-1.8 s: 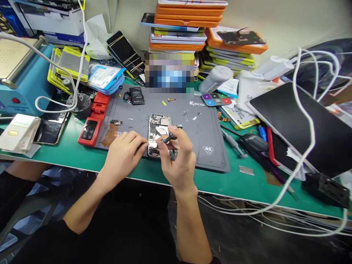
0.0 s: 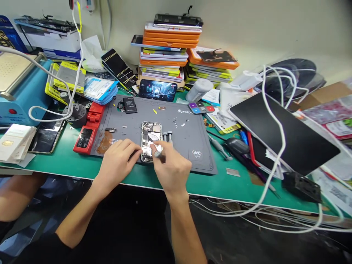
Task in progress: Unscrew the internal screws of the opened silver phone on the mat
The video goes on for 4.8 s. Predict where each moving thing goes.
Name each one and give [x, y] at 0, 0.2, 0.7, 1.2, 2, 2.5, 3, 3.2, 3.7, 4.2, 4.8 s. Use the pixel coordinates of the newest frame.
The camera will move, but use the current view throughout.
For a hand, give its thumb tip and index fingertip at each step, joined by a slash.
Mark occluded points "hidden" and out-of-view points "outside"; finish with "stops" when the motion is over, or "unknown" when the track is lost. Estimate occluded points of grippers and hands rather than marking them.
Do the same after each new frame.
black precision screwdriver with silver cap: [156, 152] [153, 156] [153, 153] [153, 153] [154, 151] [154, 151] [154, 158] [152, 162] [156, 163] [167, 164] [202, 159]
right hand: [154, 146]/[155, 143] [151, 147]/[149, 150] [155, 150]/[149, 150] [154, 151]/[149, 150] [153, 150]/[148, 150] [155, 151]/[150, 149] [157, 157]/[150, 151] [153, 161]/[148, 150] [152, 159]/[145, 150] [161, 157]/[153, 149] [192, 149]/[191, 140]

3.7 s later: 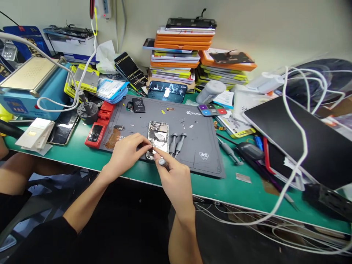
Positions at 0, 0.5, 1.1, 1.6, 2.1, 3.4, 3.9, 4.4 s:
black precision screwdriver with silver cap: [161, 161] [172, 161] [208, 159] [202, 160] [198, 160] [195, 161] [196, 161] [218, 154]
left hand: [150, 145]/[149, 148] [150, 145]/[149, 147] [150, 150]/[148, 150] [148, 148]/[147, 148] [155, 151]/[155, 151] [122, 135]/[124, 135] [117, 136]/[124, 133] [118, 133]/[123, 130]
right hand: [157, 156]/[151, 148] [165, 154]/[159, 147] [198, 148]/[198, 140] [192, 149]/[192, 142] [189, 149]/[189, 141] [186, 151]/[186, 142] [186, 152]/[187, 143] [208, 156]/[245, 137]

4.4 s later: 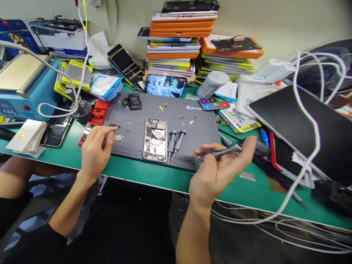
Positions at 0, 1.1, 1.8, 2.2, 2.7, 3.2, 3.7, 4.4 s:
black precision screwdriver with silver cap: [219, 153] [161, 138] [155, 139] [151, 143] [151, 144] [152, 143] stops
left hand: [112, 133]/[118, 130] [140, 149]/[140, 149] [140, 149]/[140, 151] [140, 150]/[141, 150] [140, 150]/[140, 150] [140, 149]/[141, 148] [140, 150]/[141, 148] [145, 151]/[144, 149]
right hand: [208, 155]/[248, 134] [152, 144]/[170, 127] [149, 146]/[158, 128] [153, 149]/[153, 131] [151, 149]/[153, 132] [150, 150]/[155, 131] [153, 149]/[158, 129] [155, 150]/[161, 131]

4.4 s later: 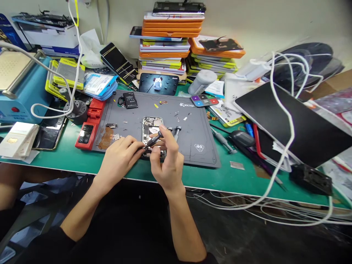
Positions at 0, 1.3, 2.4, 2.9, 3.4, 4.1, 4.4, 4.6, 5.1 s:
black precision screwdriver with silver cap: [153, 140] [168, 141] [160, 144] [161, 144] [169, 141] [169, 140] [171, 140] [175, 140] [174, 138]
right hand: [154, 147]/[161, 128] [161, 149]/[177, 131] [161, 150]/[166, 132] [163, 152]/[170, 132] [160, 149]/[179, 131] [162, 148]/[180, 128] [163, 148]/[181, 129] [164, 147]/[184, 127] [165, 147]/[184, 127]

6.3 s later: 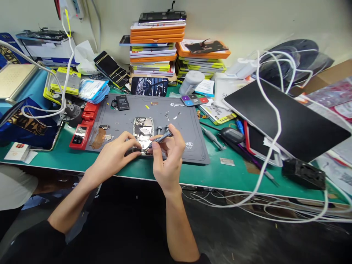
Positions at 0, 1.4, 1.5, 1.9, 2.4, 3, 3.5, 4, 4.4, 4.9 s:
black precision screwdriver with silver cap: [161, 138] [183, 141] [184, 140] [190, 133] [191, 139] stops
left hand: [139, 152]/[139, 149] [107, 136]/[110, 135] [117, 138]/[119, 137] [119, 141]/[119, 141] [98, 136]/[99, 136] [101, 134]/[102, 132] [127, 147]/[128, 143] [126, 146]/[127, 148] [119, 146]/[121, 145] [114, 146]/[120, 144]
right hand: [154, 146]/[169, 126] [179, 143]/[207, 126] [182, 140]/[208, 123] [182, 136]/[201, 121] [182, 140]/[195, 125] stops

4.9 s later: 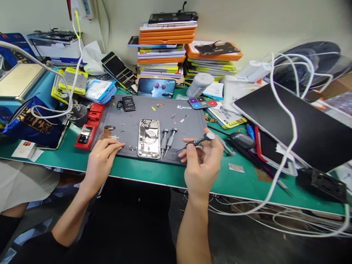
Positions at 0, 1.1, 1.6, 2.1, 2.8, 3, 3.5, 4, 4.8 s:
black precision screwdriver with silver cap: [198, 142] [199, 142] [199, 142] [198, 141] [198, 141] [198, 141] [199, 142] [198, 141] [170, 164]
left hand: [119, 147]/[125, 145] [120, 149]/[121, 149] [119, 145]/[125, 142] [133, 151]/[132, 144] [135, 151]/[134, 146] [135, 151]/[134, 146] [144, 151]/[143, 148] [142, 158]/[145, 151] [140, 163]/[145, 153]
right hand: [189, 145]/[202, 129] [189, 145]/[202, 130] [190, 145]/[202, 130] [189, 146]/[201, 130] [189, 144]/[202, 129] [190, 145]/[202, 129] [189, 145]/[202, 129] [189, 145]/[203, 128] [160, 154]/[158, 149]

